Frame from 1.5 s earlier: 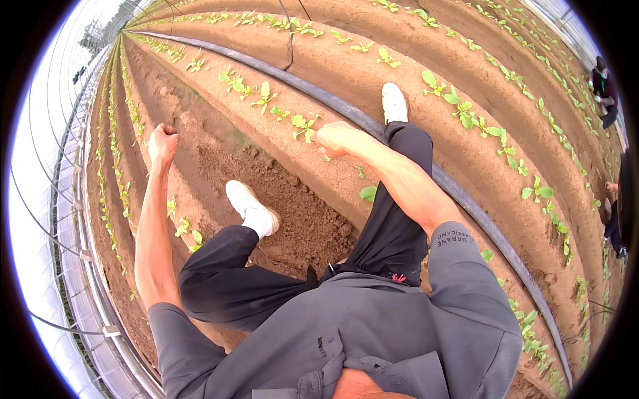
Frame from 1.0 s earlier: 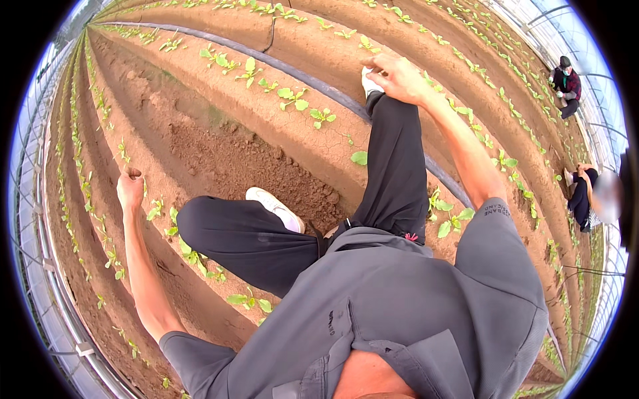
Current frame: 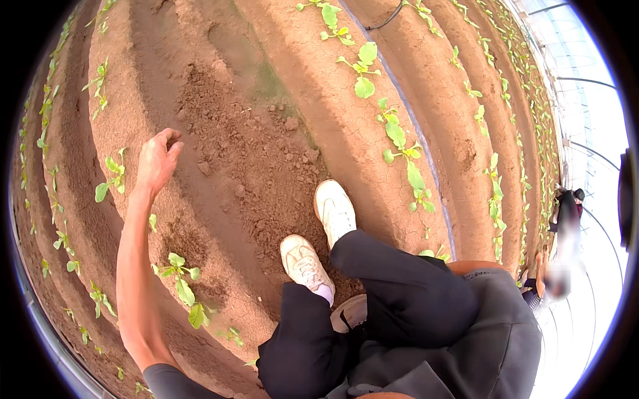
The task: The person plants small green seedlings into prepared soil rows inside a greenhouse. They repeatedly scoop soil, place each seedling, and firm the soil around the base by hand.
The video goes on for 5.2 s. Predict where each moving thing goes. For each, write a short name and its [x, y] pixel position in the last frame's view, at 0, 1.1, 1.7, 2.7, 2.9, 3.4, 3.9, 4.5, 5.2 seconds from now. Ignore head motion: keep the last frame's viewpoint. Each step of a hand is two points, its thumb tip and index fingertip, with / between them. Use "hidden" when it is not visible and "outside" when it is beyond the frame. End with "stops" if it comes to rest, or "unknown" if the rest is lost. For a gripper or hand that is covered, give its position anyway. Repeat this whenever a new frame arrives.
handful of dark soil: hidden hidden hidden hidden hidden [217, 39] [106, 128] [108, 173] [117, 170]
left hand: [179, 147]/[178, 138] [126, 88]/[124, 88] [190, 86]/[183, 81] [84, 164]/[83, 169] [108, 163]/[103, 170] [128, 182]/[125, 189] [129, 193]/[129, 188] [127, 193]/[129, 191] [127, 193]/[123, 192]
right hand: [404, 284]/[395, 275] [409, 171]/[405, 178] [339, 138]/[339, 144] [188, 59]/[191, 44] [198, 57]/[199, 50] [198, 39]/[217, 25] [120, 135]/[111, 135] [127, 175]/[123, 182] [140, 159]/[137, 164]

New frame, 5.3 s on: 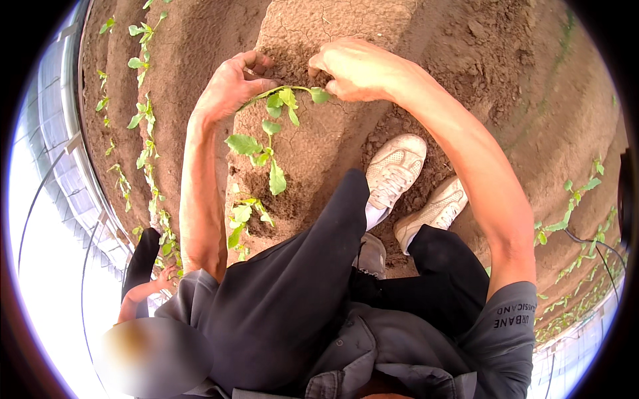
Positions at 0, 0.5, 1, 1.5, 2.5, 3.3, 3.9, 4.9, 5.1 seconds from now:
handful of dark soil: [291, 70] [302, 69] [293, 69] [292, 69] [322, 66] hidden hidden hidden hidden
handful of dark soil: hidden hidden hidden hidden hidden [532, 81] [532, 147] [476, 170] [474, 169]
left hand: [270, 84]/[268, 70] [275, 87]/[274, 79] [278, 81]/[277, 79] [281, 79]/[275, 82] [290, 14]/[283, 29] unknown
right hand: [338, 81]/[327, 77] [326, 103]/[332, 91] [312, 87]/[310, 79] [310, 89]/[307, 82] [462, 32]/[492, 12] [527, 93]/[541, 81] [529, 150]/[528, 139] [483, 195]/[492, 182] [484, 200]/[494, 186]

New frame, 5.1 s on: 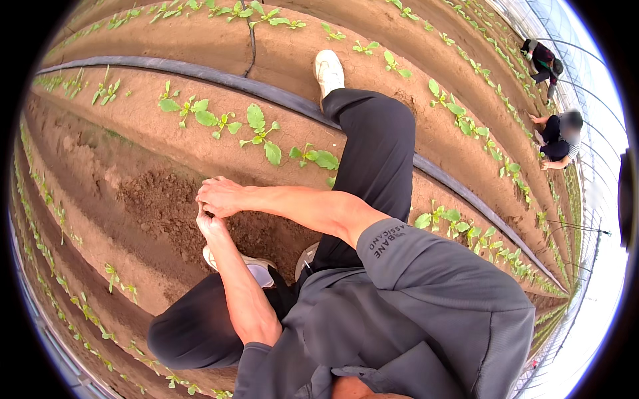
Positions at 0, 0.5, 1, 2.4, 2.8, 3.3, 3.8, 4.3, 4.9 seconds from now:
handful of dark soil: [208, 210] [205, 212] hidden [285, 28] [291, 26] [292, 29] stops
left hand: [199, 200]/[202, 191] [189, 207]/[193, 204] [178, 211]/[181, 215] [285, 32]/[281, 26] [290, 29]/[290, 17] [289, 29]/[290, 21] [290, 30]/[288, 26] [288, 29]/[291, 26] [295, 32]/[292, 29]
right hand: [207, 209]/[201, 202] [220, 192]/[214, 184] [292, 117]/[283, 108] [299, 33]/[303, 30] stops

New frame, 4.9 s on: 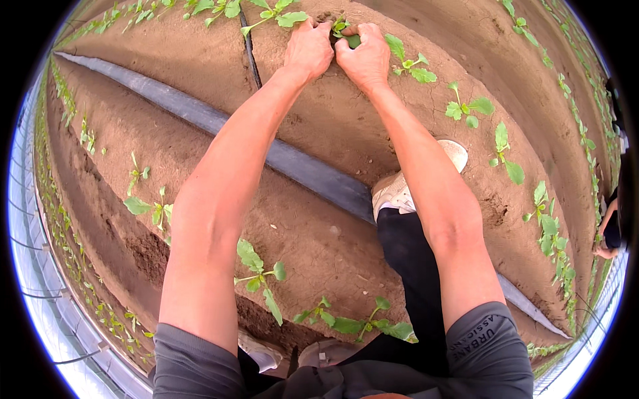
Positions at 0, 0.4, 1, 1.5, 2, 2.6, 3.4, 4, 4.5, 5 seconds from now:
handful of dark soil: [332, 34] [331, 35] [312, 45] stops
handful of dark soil: hidden hidden hidden hidden [195, 263] [228, 265] [222, 272] [207, 267] [157, 247] [163, 191]
left hand: [330, 36]/[327, 27] [328, 42]/[323, 28] [100, 239]/[104, 237] [180, 264]/[167, 262] [197, 266]/[191, 262] [214, 266]/[214, 263] [212, 272]/[207, 263] [192, 271]/[199, 267] [142, 239]/[150, 237] [167, 196]/[167, 177]
right hand: [343, 41]/[348, 34] [342, 41]/[348, 34] [333, 95]/[328, 63] [317, 385]/[295, 374] [278, 387]/[262, 375] [323, 327]/[322, 304] [309, 331]/[303, 309] [232, 266]/[229, 235] [165, 209]/[163, 176] [171, 204]/[171, 193]

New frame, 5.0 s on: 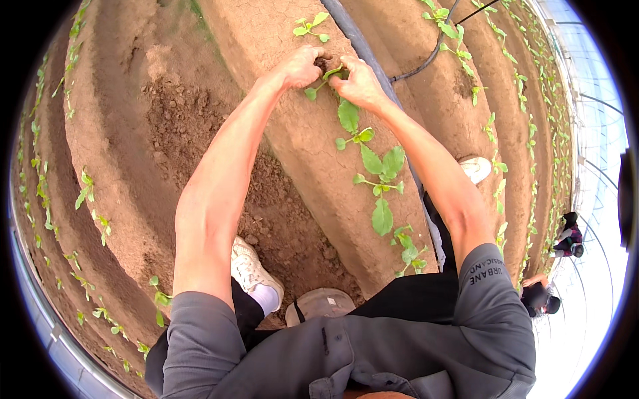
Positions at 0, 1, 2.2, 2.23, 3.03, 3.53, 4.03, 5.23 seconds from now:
handful of dark soil: [326, 64] [327, 66] [324, 70] [321, 68] [304, 79] stops
left hand: [318, 70]/[330, 59] [318, 74]/[318, 67] [315, 73]/[315, 65] [312, 71]/[313, 62] [174, 122]/[153, 108] [202, 160]/[186, 147] [194, 144]/[199, 147] [212, 59]/[211, 67]
right hand: [334, 80]/[334, 72] [342, 72]/[334, 69] [342, 68]/[339, 69] [345, 66]/[343, 67] [436, 255]/[435, 240] [432, 267]/[434, 252] [423, 248]/[431, 238] [453, 273]/[458, 264]

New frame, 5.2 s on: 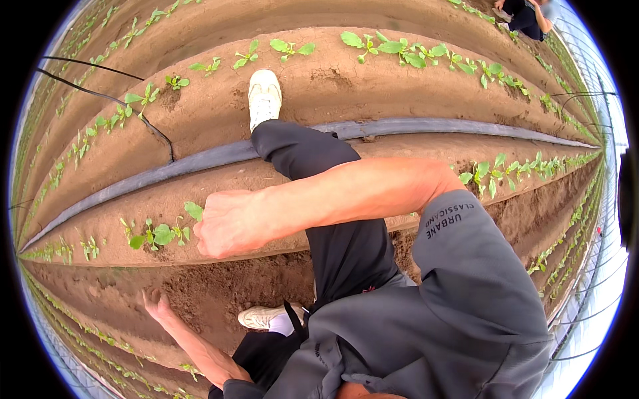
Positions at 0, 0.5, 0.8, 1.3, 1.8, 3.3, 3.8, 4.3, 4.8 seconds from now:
handful of dark soil: [154, 296] [140, 170] [186, 98] [207, 70] [208, 73] [208, 76] [210, 73] [203, 77] [194, 82]
left hand: [139, 288]/[143, 290] [131, 157]/[131, 165] [186, 86]/[185, 85] [209, 74]/[208, 56] [208, 73]/[204, 64] [209, 77]/[208, 74] [202, 76]/[203, 68] [176, 141]/[174, 143] [153, 302]/[150, 300]
right hand: [230, 242]/[222, 235] [231, 77]/[232, 63] [216, 75]/[214, 60] [220, 75]/[218, 66] [223, 73]/[218, 65] [221, 64]/[226, 64] [223, 58]/[224, 56] [188, 94]/[190, 91] [186, 113]/[181, 111]

